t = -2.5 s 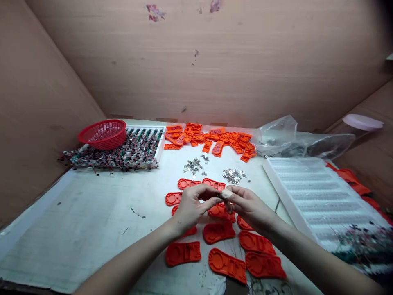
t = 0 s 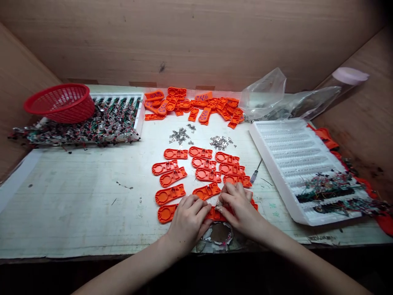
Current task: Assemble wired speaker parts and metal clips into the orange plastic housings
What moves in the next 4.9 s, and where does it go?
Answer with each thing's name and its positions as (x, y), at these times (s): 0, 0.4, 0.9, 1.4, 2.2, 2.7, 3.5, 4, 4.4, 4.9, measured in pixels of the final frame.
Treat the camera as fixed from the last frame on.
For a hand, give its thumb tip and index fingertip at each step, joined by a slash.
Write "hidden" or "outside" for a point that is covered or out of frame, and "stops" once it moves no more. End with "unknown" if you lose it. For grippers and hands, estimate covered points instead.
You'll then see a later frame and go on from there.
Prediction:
left hand: (213, 217)/(212, 208) (213, 216)/(215, 208) (210, 217)/(221, 207) (214, 220)/(219, 205) (241, 167)/(229, 159) (239, 182)/(233, 158) (239, 185)/(233, 158) (239, 185)/(233, 159) (240, 186)/(232, 159) (193, 135)/(195, 133)
right hand: (222, 203)/(223, 206) (223, 209)/(220, 210) (242, 191)/(238, 193) (193, 141)/(195, 142) (243, 165)/(244, 170) (236, 151)/(236, 155) (234, 152)/(233, 157) (229, 152)/(236, 151) (194, 131)/(191, 133) (214, 135)/(209, 134)

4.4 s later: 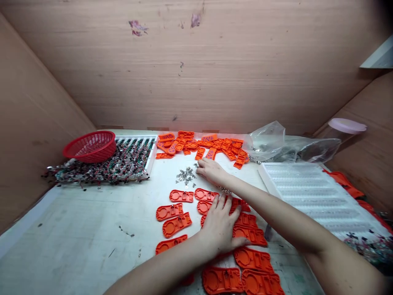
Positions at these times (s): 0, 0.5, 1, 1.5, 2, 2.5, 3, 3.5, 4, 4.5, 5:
left hand: (254, 245)/(242, 206) (201, 177)/(203, 174) (209, 175)/(209, 174) (236, 190)/(230, 187) (250, 220)/(247, 211) (256, 262)/(249, 226) (255, 263)/(248, 225) (257, 270)/(248, 228) (246, 249)/(239, 217) (199, 191)/(197, 194) (258, 241)/(251, 235)
right hand: (201, 172)/(199, 174) (221, 178)/(217, 177) (218, 177)/(217, 177) (240, 189)/(242, 193) (249, 203)/(248, 208) (250, 208)/(251, 213) (248, 212)/(247, 217) (247, 210)/(250, 218) (242, 214)/(252, 209) (252, 223)/(247, 221) (265, 226)/(261, 230)

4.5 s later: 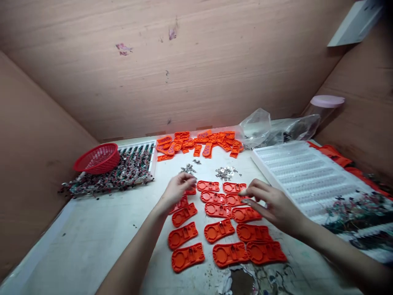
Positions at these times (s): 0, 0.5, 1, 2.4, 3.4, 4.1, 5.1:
left hand: (198, 181)/(197, 184) (253, 213)/(249, 211) (263, 249)/(252, 214) (191, 181)/(190, 178) (193, 178)/(194, 177) (250, 228)/(241, 214) (278, 285)/(261, 235)
right hand: (246, 198)/(242, 198) (257, 199)/(254, 204) (253, 201)/(252, 205) (242, 197)/(256, 200) (245, 196)/(251, 203) (260, 221)/(255, 223) (265, 224)/(261, 227)

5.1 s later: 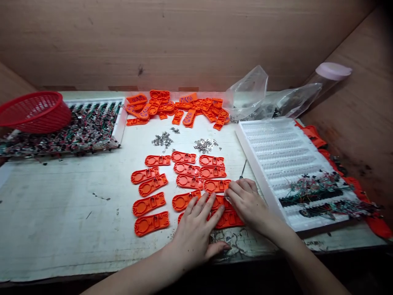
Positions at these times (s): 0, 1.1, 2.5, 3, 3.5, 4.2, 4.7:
left hand: (229, 248)/(225, 207) (230, 253)/(224, 209) (241, 199)/(239, 201) (170, 147)/(171, 145) (176, 144)/(176, 145) (229, 206)/(228, 198) (226, 228)/(230, 220)
right hand: (231, 197)/(227, 199) (223, 194)/(231, 198) (255, 193)/(231, 186) unknown

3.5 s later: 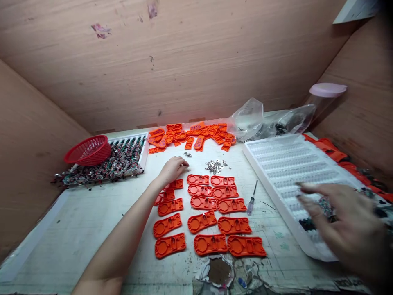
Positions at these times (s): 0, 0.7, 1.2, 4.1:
left hand: (190, 167)/(190, 168) (240, 225)/(239, 218) (244, 252)/(248, 243) (241, 249)/(245, 240)
right hand: (305, 205)/(297, 193) (254, 216)/(252, 219) (257, 235)/(253, 238) (259, 226)/(265, 236)

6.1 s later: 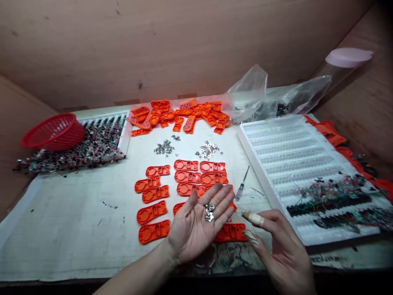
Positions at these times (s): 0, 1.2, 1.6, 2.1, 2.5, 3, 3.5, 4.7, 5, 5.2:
handful of small metal clips: (209, 212) hidden (214, 233) (216, 227) (216, 227) (217, 230) (218, 231) (206, 229) (203, 220) (203, 221)
left hand: (197, 190)/(222, 184) (234, 230)/(229, 234) (213, 218)/(220, 226) (208, 215)/(217, 218) (207, 215)/(218, 218) (210, 217)/(220, 220) (211, 219)/(222, 222) (197, 211)/(215, 203) (194, 206)/(210, 198) (194, 206)/(210, 199)
right hand: (252, 234)/(248, 218) (245, 235)/(239, 229) (251, 235)/(245, 235) (244, 238)/(235, 238) (243, 241)/(231, 238) (244, 246)/(235, 240) (245, 243)/(237, 238) (241, 222)/(233, 222) (233, 211)/(226, 213) (231, 210)/(226, 211)

